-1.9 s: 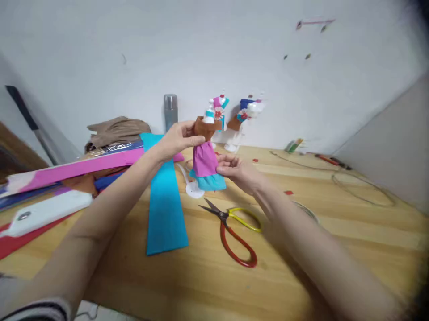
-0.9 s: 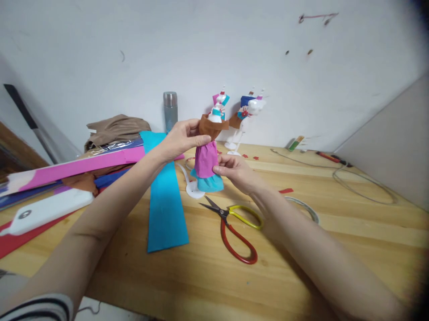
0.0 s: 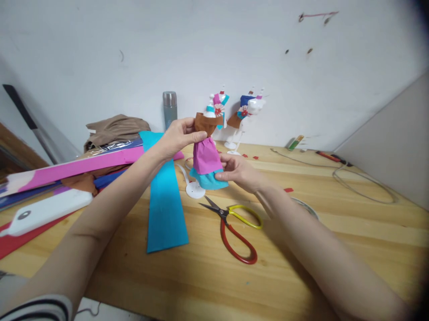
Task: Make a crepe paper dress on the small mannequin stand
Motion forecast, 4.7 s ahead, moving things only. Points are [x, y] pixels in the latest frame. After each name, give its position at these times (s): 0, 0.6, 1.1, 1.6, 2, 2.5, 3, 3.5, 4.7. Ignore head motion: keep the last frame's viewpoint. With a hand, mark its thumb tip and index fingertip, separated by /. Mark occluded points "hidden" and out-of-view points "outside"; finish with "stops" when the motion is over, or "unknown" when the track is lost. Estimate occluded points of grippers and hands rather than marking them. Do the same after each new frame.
right hand: [215, 178]/[206, 164] [216, 173]/[214, 164] [218, 169]/[213, 167] [218, 180]/[211, 169] [221, 179]/[212, 171] [213, 167]/[209, 168] [205, 169]/[205, 161] [207, 169]/[206, 163] [205, 172]/[202, 172]

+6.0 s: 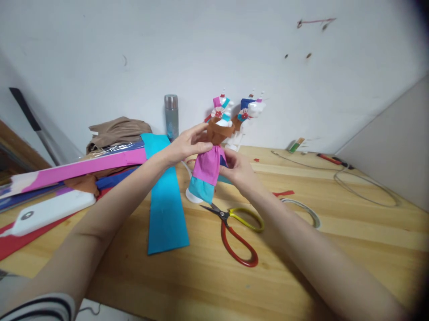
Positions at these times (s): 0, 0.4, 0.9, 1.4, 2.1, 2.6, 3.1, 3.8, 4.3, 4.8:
small mannequin stand with brown, pink and teal crepe paper dress: [210, 158] [216, 155] [217, 156] [202, 153] [212, 154] [234, 164] [242, 158] [239, 160] [235, 159] [233, 157]
left hand: [216, 147]/[224, 128] [218, 158]/[221, 148] [213, 151]/[220, 145] [198, 143]/[212, 151] [216, 139]/[219, 144] [237, 155]/[239, 163] unknown
right hand: [207, 165]/[207, 154] [213, 160]/[216, 153] [222, 152]/[222, 149] [221, 151]/[218, 147] [223, 153]/[230, 152] [238, 141]/[236, 142] [249, 133]/[250, 132] [238, 139]/[242, 137] [239, 140]/[240, 136] [231, 180]/[232, 166]

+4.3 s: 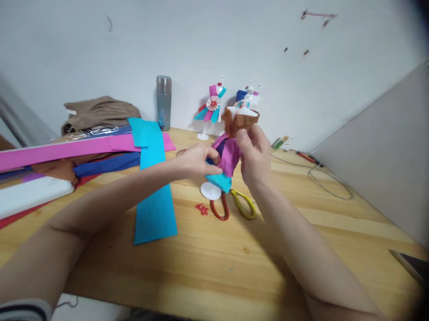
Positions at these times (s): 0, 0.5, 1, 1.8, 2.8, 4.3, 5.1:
right hand: [236, 130]/[237, 127] [223, 171]/[226, 158] [228, 171]/[225, 164] [241, 162]/[243, 168] [231, 163]/[235, 168] stops

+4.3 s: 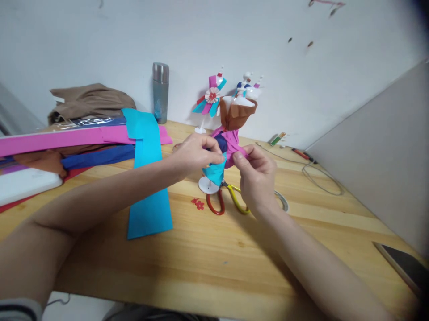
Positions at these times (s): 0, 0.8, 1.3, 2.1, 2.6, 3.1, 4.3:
left hand: [224, 159]/[219, 161] [224, 157]/[223, 162] [224, 156]/[223, 160] [221, 153]/[221, 158] [217, 153]/[217, 158] unknown
right hand: [233, 152]/[235, 161] [230, 153]/[234, 163] [232, 152]/[237, 163] [239, 149]/[241, 160] [242, 148]/[243, 159] [240, 147]/[245, 145] [229, 154]/[231, 154]

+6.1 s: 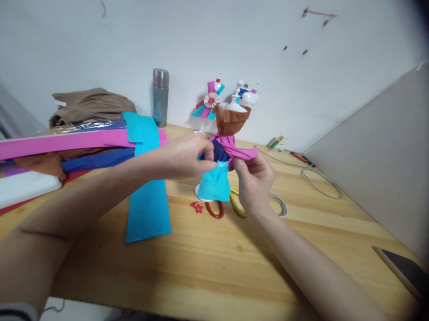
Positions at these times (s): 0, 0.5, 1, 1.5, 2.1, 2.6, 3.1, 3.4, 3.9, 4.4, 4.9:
small mannequin stand with brown, pink and teal crepe paper dress: [224, 147] [224, 146] [223, 148] [226, 149] [233, 142] [233, 142] [232, 143] [231, 144] [230, 143] [236, 141] [240, 141]
left hand: [213, 163]/[207, 168] [208, 160]/[205, 166] [204, 159]/[209, 166] [207, 161]/[214, 167] [208, 155]/[215, 155] [201, 148]/[204, 151] [219, 161]/[213, 163] [215, 154]/[211, 153] [213, 157]/[214, 154] [201, 158]/[202, 159] [220, 153]/[206, 160]
right hand: [234, 155]/[233, 159] [234, 158]/[236, 159] [251, 160]/[243, 163] [228, 133]/[221, 132] [238, 121]/[238, 124] [239, 121]/[241, 125] [237, 123]/[239, 127] [238, 122]/[236, 126] [240, 122]/[237, 129] [249, 121]/[245, 124] [254, 121]/[246, 122]

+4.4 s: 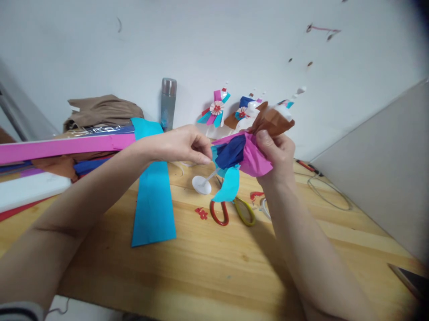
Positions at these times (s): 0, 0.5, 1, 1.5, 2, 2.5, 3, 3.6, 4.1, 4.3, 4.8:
small mannequin stand with brown, pink and teal crepe paper dress: [244, 149] [248, 149] [245, 148] [238, 150] [233, 153] [231, 153] [230, 153] [229, 154] [227, 154] [227, 154] [233, 154]
left hand: [208, 165]/[209, 166] [226, 160]/[213, 167] [236, 166]/[225, 166] [222, 171]/[206, 172] [215, 164]/[214, 167] [212, 170]/[217, 174] [220, 176]/[214, 173] [215, 163]/[211, 164] [210, 161]/[208, 161] [212, 162]/[209, 161] [216, 165]/[210, 163]
right hand: [257, 130]/[252, 133] [262, 131]/[253, 131] [259, 130]/[252, 136] [249, 132]/[244, 139] [243, 134]/[238, 142] [241, 135]/[236, 139] [239, 136]/[236, 140] [237, 136]/[235, 140] [238, 136]/[234, 140] [237, 136]/[233, 141] [248, 133]/[237, 141]

